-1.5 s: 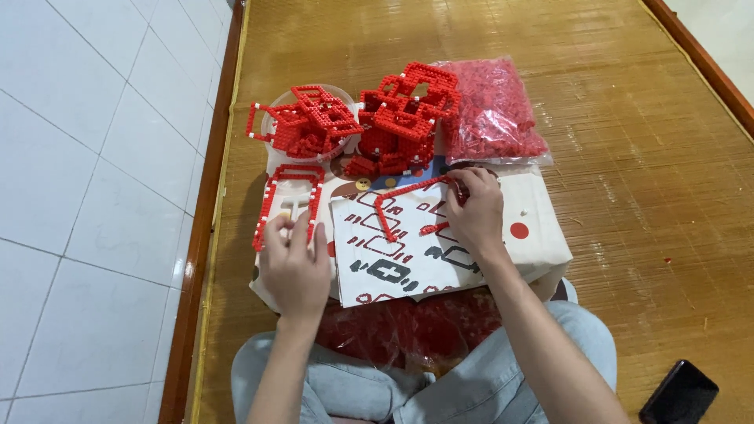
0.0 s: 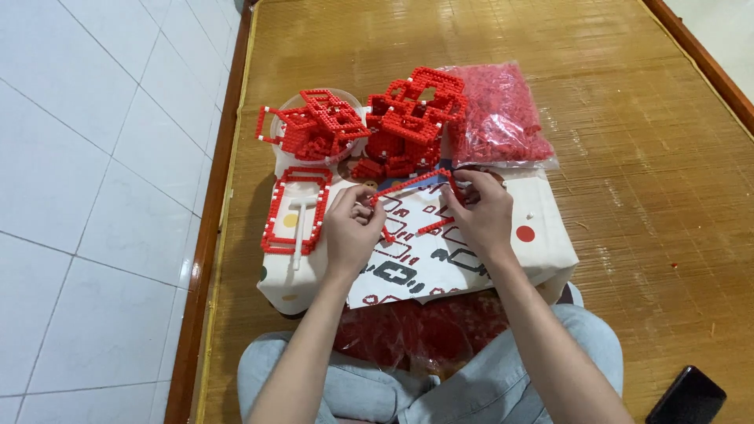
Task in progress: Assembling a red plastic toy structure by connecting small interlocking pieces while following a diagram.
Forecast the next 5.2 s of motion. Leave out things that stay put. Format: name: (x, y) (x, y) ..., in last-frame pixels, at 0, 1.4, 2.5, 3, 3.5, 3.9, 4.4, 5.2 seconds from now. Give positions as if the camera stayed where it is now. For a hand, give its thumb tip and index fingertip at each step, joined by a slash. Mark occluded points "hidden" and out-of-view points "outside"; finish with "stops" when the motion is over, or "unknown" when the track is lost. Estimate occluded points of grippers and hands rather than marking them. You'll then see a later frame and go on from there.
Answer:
red rectangular brick frame: (417, 203) (437, 194) (406, 164) (400, 167) (401, 160) (401, 160) (401, 161) (414, 169)
left hand: (380, 206)/(375, 192) (409, 220)/(386, 180) (372, 194)/(370, 184) (368, 193)/(364, 177) (366, 192)/(365, 181) (365, 192)/(365, 186) (366, 192)/(364, 181) (382, 205)/(374, 183)
right hand: (444, 188)/(455, 173) (480, 175)/(483, 162) (421, 262)/(428, 252) (384, 355)/(375, 357) (388, 354)/(385, 358) (386, 349)/(371, 334) (410, 232)/(413, 218) (398, 217)/(399, 202)

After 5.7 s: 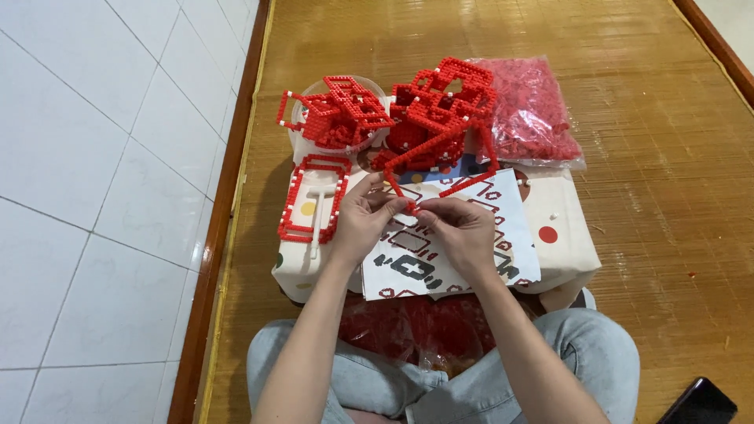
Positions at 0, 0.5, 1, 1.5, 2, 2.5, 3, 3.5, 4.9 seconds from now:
red rectangular brick frame: (441, 163) (434, 158) (434, 157) (435, 158) (438, 162) (437, 157) (431, 159) (434, 158) (463, 196)
left hand: (410, 200)/(400, 174) (404, 196)/(395, 176) (406, 196)/(396, 176) (408, 200)/(400, 180) (410, 198)/(403, 179) (416, 209)/(411, 186) (414, 216)/(407, 190) (416, 214)/(404, 185) (428, 222)/(418, 190)
right hand: (417, 212)/(419, 201) (416, 212)/(418, 196) (417, 212)/(418, 195) (415, 211)/(419, 196) (418, 211)/(421, 197) (420, 210)/(421, 193) (418, 213)/(417, 198) (419, 214)/(418, 197) (479, 168)/(494, 143)

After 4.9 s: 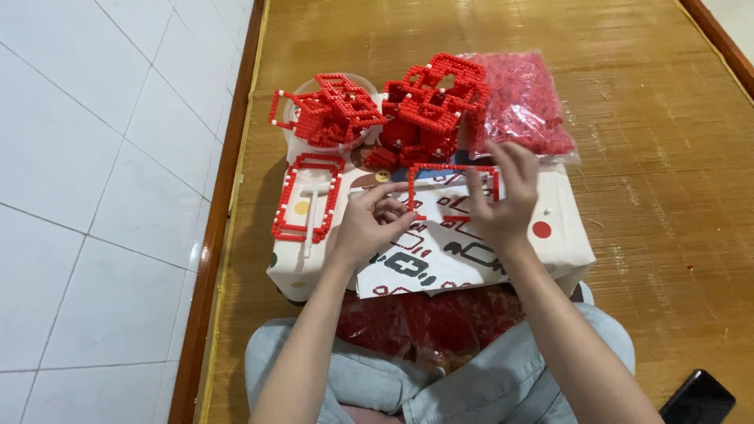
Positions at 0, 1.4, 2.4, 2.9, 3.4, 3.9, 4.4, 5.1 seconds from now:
small white plastic hammer: (311, 219) (380, 233) (403, 234) stops
left hand: (419, 220)/(409, 188) (372, 258)/(377, 254) (391, 266)/(388, 254) (394, 266)/(391, 252) (396, 266)/(393, 250) (393, 266)/(389, 253) stops
right hand: (469, 165)/(483, 140) (431, 196)/(437, 187) (450, 181)/(446, 169) stops

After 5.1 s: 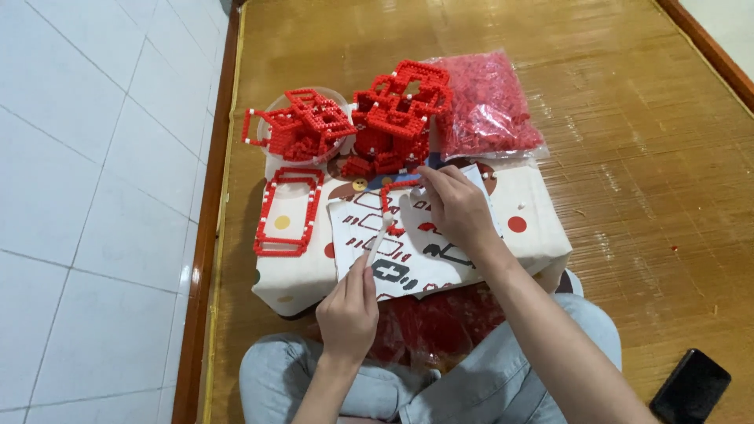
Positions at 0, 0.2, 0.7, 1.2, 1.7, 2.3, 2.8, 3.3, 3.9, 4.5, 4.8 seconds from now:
small white plastic hammer: (378, 240) (380, 241) (378, 241) (291, 220) (285, 227) (285, 235) stops
left hand: (371, 273)/(364, 255) (373, 273)/(367, 258) (367, 275)/(362, 258) (290, 251)/(287, 231) (286, 243)/(283, 239) (409, 238)/(404, 223) (404, 231)/(403, 226) stops
right hand: (422, 182)/(420, 168) (423, 182)/(419, 167) (424, 181)/(419, 169) (423, 183)/(419, 169) (423, 180)/(415, 169) (423, 179)/(418, 172) (418, 286)/(412, 280) (446, 352)/(442, 350) (435, 341)/(428, 343) stops

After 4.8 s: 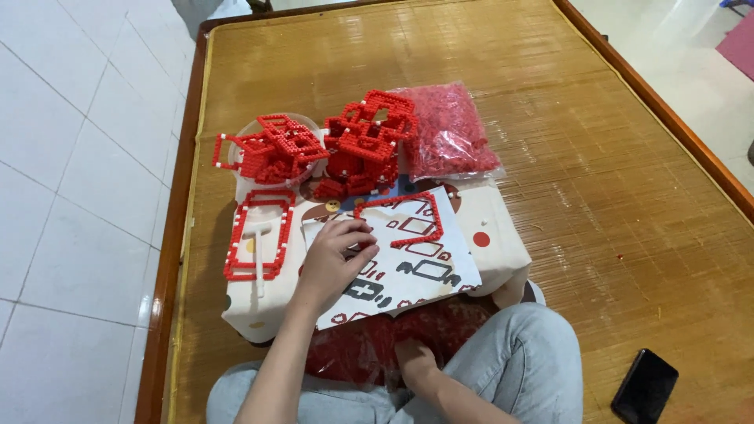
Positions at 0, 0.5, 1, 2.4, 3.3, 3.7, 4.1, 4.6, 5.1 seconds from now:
right hand: (409, 363)/(404, 363) (411, 358)/(403, 360) (406, 363)/(405, 367) (401, 372)/(400, 361) (383, 255)/(370, 226) (395, 261)/(393, 245) (421, 357)/(423, 369) (411, 354)/(407, 353) (419, 356)/(410, 354)

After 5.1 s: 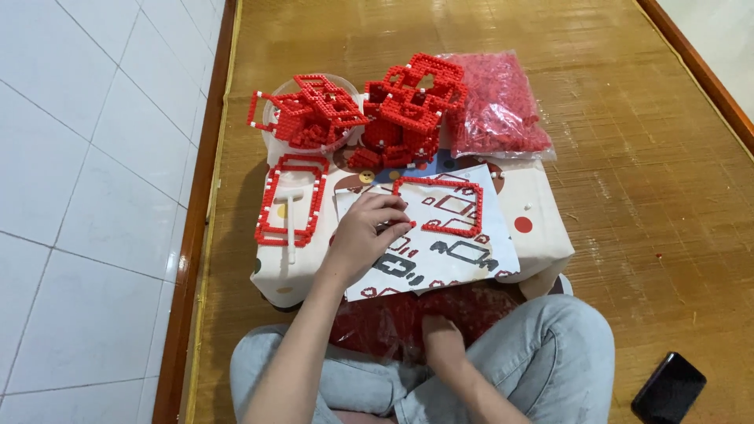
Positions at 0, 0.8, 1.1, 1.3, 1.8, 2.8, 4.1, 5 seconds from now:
left hand: (408, 225)/(410, 220) (408, 229)/(409, 222) (407, 227)/(408, 221) (407, 228)/(407, 222) (409, 229)/(410, 222) (410, 229)/(412, 224) (385, 215)/(398, 204) (398, 235)/(402, 225)
right hand: (438, 337)/(428, 334) (422, 223)/(417, 219) (421, 226)/(417, 220) (423, 228)/(419, 222) (421, 227)/(417, 221) (428, 229)/(422, 220) (512, 195)/(505, 185) (410, 226)/(404, 220)

